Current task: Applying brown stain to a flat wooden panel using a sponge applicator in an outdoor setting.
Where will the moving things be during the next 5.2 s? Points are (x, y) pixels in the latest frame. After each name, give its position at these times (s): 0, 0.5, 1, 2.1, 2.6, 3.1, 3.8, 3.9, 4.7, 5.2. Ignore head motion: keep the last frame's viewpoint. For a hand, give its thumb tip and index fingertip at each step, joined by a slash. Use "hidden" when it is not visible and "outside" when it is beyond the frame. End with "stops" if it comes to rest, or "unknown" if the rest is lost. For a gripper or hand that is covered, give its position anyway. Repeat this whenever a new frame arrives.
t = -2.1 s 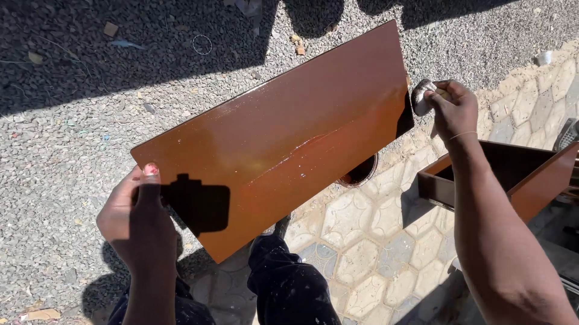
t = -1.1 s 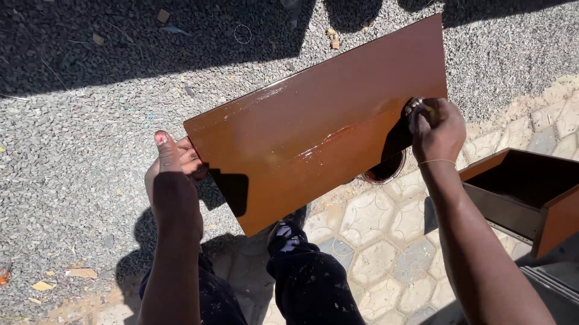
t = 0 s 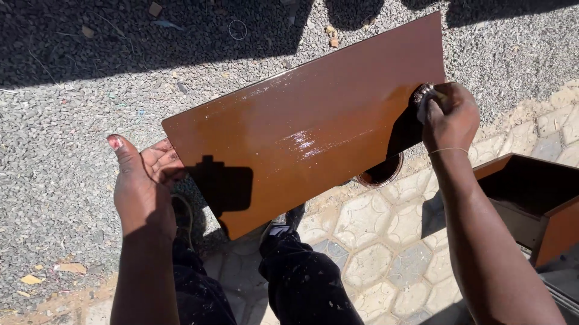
cloth-wrapped sponge applicator: (425, 99) (463, 114) (472, 84) (361, 164) (365, 161) (368, 169) (409, 186) (392, 166) (351, 116) (456, 74)
left hand: (110, 143)/(171, 142) (209, 181)/(201, 163) (389, 224)/(382, 217) (384, 206)/(367, 191) (379, 205)/(366, 194) (380, 203)/(365, 195) (343, 213)/(349, 205) (294, 200)/(303, 190) (139, 123)/(149, 130) (183, 91)/(161, 109)
right hand: (430, 105)/(433, 94) (463, 111)/(469, 109) (475, 87)/(474, 79) (362, 160)/(363, 153) (373, 160)/(374, 160) (373, 165)/(372, 162) (416, 183)/(399, 173) (404, 171)/(390, 160) (349, 116)/(355, 114) (456, 73)/(462, 69)

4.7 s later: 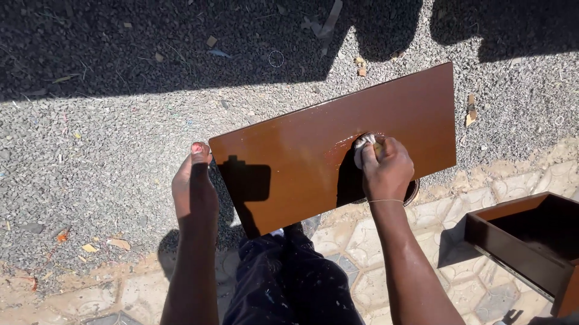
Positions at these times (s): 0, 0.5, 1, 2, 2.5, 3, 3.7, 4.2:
cloth-wrapped sponge applicator: (365, 147) (470, 117) (228, 193) (228, 175) (350, 221) (385, 187) (380, 188) (379, 191)
left hand: (197, 149)/(201, 149) (229, 128)/(211, 134) (208, 109)/(210, 135) (167, 108)/(202, 131) (294, 207)/(306, 202) (409, 237)/(395, 216) (410, 227)/(398, 214) (408, 227)/(396, 216)
right hand: (362, 147)/(369, 146) (470, 116)/(476, 113) (235, 198)/(241, 188) (238, 177)/(241, 179) (356, 224)/(359, 217) (388, 190)/(390, 185) stops

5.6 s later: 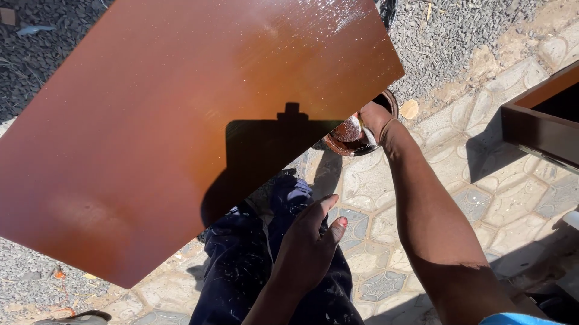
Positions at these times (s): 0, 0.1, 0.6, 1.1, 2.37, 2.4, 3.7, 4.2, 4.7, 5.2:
cloth-wrapped sponge applicator: (349, 129) (349, 126) (370, 151) (168, 110) outside outside outside outside outside (83, 48)
left hand: (341, 221)/(336, 196) (339, 223)/(334, 197) (311, 241)/(320, 220) outside outside outside outside outside outside outside
right hand: (350, 120)/(348, 121) (347, 120)/(344, 123) (372, 133)/(360, 136) (170, 104)/(183, 98) outside outside outside outside outside (66, 34)/(69, 9)

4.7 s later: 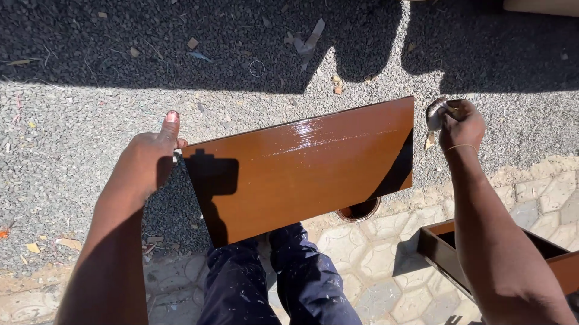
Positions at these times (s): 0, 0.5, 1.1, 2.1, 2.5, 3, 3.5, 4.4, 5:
cloth-wrapped sponge applicator: (437, 113) (312, 117) (167, 131) (412, 166) (422, 101) (417, 183) (429, 160) (421, 191) (391, 189)
left hand: (177, 114)/(187, 147) (117, 142)/(151, 146) (158, 248)/(156, 234) (290, 242)/(299, 217) (383, 239)/(374, 223) (425, 231)/(415, 218) (428, 237)/(415, 224) (414, 249)/(406, 238) (383, 252)/(380, 243)
right hand: (438, 112)/(443, 106) (315, 112)/(320, 104) (162, 134)/(166, 123) (418, 166)/(415, 161) (433, 96)/(429, 89) (421, 178)/(417, 184) (433, 160)/(433, 154) (430, 193)/(424, 187) (395, 194)/(398, 197)

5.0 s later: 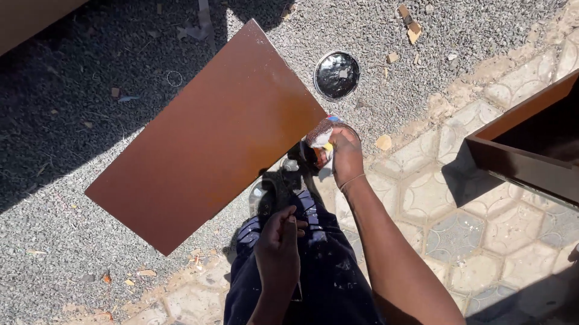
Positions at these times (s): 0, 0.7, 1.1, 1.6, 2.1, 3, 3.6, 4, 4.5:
cloth-wrapped sponge applicator: (320, 135) (355, 227) (365, 235) (435, 273) outside outside outside outside outside
brown wooden drawer: (538, 144) (538, 144) (538, 144) (538, 144) (538, 144) outside outside outside outside
left hand: (290, 219)/(295, 209) (265, 254)/(278, 224) (294, 220)/(298, 219) (358, 249)/(362, 250) (547, 237)/(538, 242) (538, 155)/(541, 170) (528, 173)/(505, 186) (563, 177)/outside outside
right hand: (329, 139)/(331, 140) (356, 246)/(354, 230) (366, 244)/(351, 234) (437, 287)/(418, 265) outside outside outside outside outside

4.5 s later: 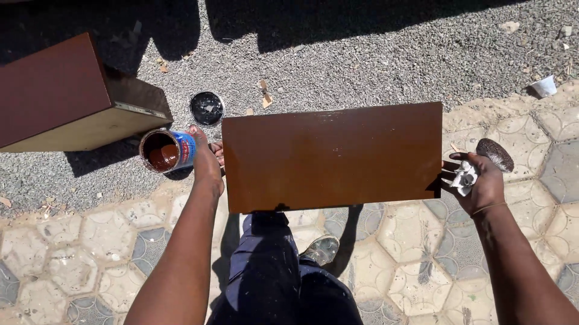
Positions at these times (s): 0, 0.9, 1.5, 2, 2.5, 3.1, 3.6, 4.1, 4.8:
cloth-wrapped sponge applicator: (493, 156) outside (370, 7) (239, 137) (201, 150) (135, 174) (168, 150) (197, 148) (176, 156)
brown wooden drawer: (332, 157) (304, 25) (317, 18) stops
left hand: (193, 129)/(226, 146) outside (186, 38)/(208, 62) (174, 172)/(198, 168) (139, 172)/(153, 171) (92, 187)/(109, 188) (117, 172)/(129, 171) stops
right hand: (470, 158)/(456, 157) outside (353, 18)/(354, 20) (232, 144)/(234, 135) (203, 147)/(210, 151) (135, 170)/(143, 172) (169, 153)/(172, 146) (201, 141)/(205, 143) (179, 148)/(177, 148)

